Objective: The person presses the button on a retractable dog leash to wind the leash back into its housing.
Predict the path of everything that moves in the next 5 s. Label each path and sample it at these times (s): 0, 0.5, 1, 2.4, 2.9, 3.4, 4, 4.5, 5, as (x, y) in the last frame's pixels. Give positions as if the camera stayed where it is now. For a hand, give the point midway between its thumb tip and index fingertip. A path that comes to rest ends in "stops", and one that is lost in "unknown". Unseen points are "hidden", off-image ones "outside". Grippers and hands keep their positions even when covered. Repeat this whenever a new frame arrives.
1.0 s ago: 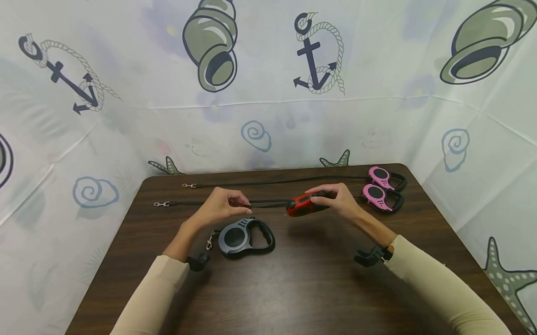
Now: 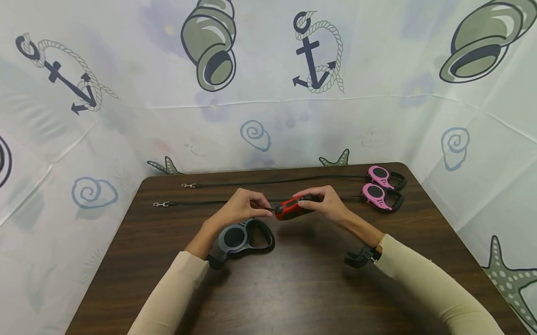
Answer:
red retractable dog leash: (294, 208) (294, 207) (300, 209) (309, 226) stops
left hand: (264, 213) (267, 212) (274, 211) (285, 223) (285, 223) (284, 226) (274, 219) (246, 209) (209, 205)
right hand: (290, 200) (290, 199) (295, 197) (301, 216) (301, 218) (301, 220) (308, 216) (322, 210) (344, 208)

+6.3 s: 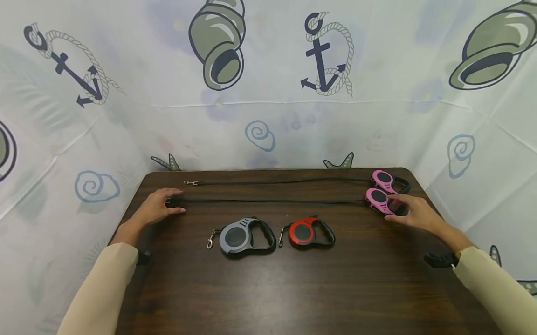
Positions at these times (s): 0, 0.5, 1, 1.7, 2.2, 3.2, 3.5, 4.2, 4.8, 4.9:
pink retractable dog leash: (384, 202) (384, 202) (384, 202) (384, 203) (384, 203) (385, 202) (385, 201) (388, 197) (398, 202) (399, 201)
left hand: (177, 200) (175, 201) (169, 206) (164, 209) (164, 210) (162, 209) (160, 210) (155, 212) (156, 207) (156, 206)
right hand: (379, 207) (377, 208) (376, 209) (377, 209) (376, 208) (378, 206) (378, 203) (380, 195) (394, 188) (395, 187)

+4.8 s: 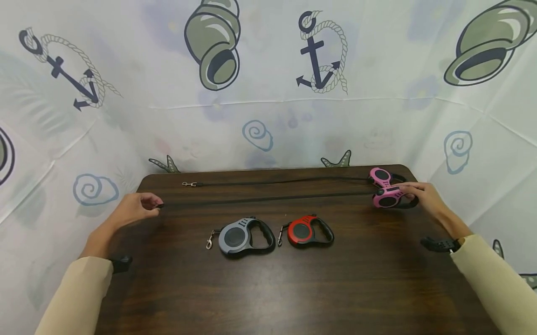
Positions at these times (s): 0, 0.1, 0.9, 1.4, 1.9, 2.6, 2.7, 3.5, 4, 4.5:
pink retractable dog leash: (394, 197) (395, 196) (396, 196) (396, 194) (393, 195) (387, 194) (386, 194) (377, 193) (371, 192) (364, 191)
left hand: (154, 208) (154, 207) (151, 207) (151, 206) (151, 205) (160, 201) (161, 201) (171, 197) (175, 196) (185, 193)
right hand: (391, 185) (392, 184) (392, 184) (393, 184) (392, 184) (382, 187) (382, 187) (371, 185) (365, 185) (358, 184)

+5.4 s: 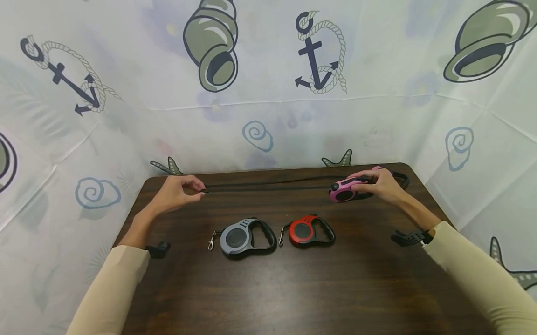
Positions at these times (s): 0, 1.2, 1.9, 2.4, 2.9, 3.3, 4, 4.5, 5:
pink retractable dog leash: (351, 190) (335, 190) (325, 190) (316, 191) (310, 191) (304, 191) (291, 192) (284, 193) (279, 191)
left hand: (197, 193) (211, 192) (219, 192) (225, 193) (229, 193) (233, 193) (242, 193) (247, 194) (248, 191)
right hand: (343, 184) (329, 183) (318, 183) (310, 184) (303, 185) (297, 184) (284, 186) (276, 187) (271, 183)

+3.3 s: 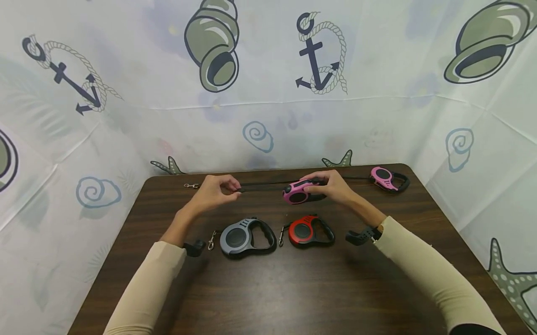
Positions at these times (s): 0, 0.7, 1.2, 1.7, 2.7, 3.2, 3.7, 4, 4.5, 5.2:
pink retractable dog leash: (304, 192) (291, 193) (284, 193) (279, 191) (271, 190) (261, 191) (253, 193) (250, 196) (247, 199) (246, 202)
left hand: (233, 193) (242, 193) (247, 194) (248, 191) (246, 190) (239, 189) (232, 191) (230, 194) (225, 197) (226, 199)
right hand: (297, 185) (284, 186) (276, 187) (271, 183) (264, 180) (255, 181) (249, 183) (246, 186) (244, 190) (245, 193)

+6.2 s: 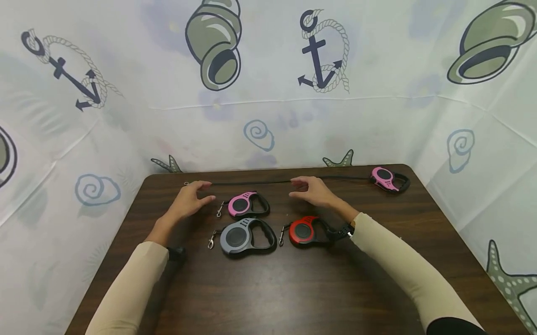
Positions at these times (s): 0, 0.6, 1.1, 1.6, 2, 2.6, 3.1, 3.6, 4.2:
left hand: (206, 191) (198, 188) (196, 189) (195, 188) (197, 187) (196, 188) (194, 189) (191, 193) (190, 197)
right hand: (283, 188) (314, 190) (338, 190) (361, 187) (372, 186) (377, 186) (379, 189) stops

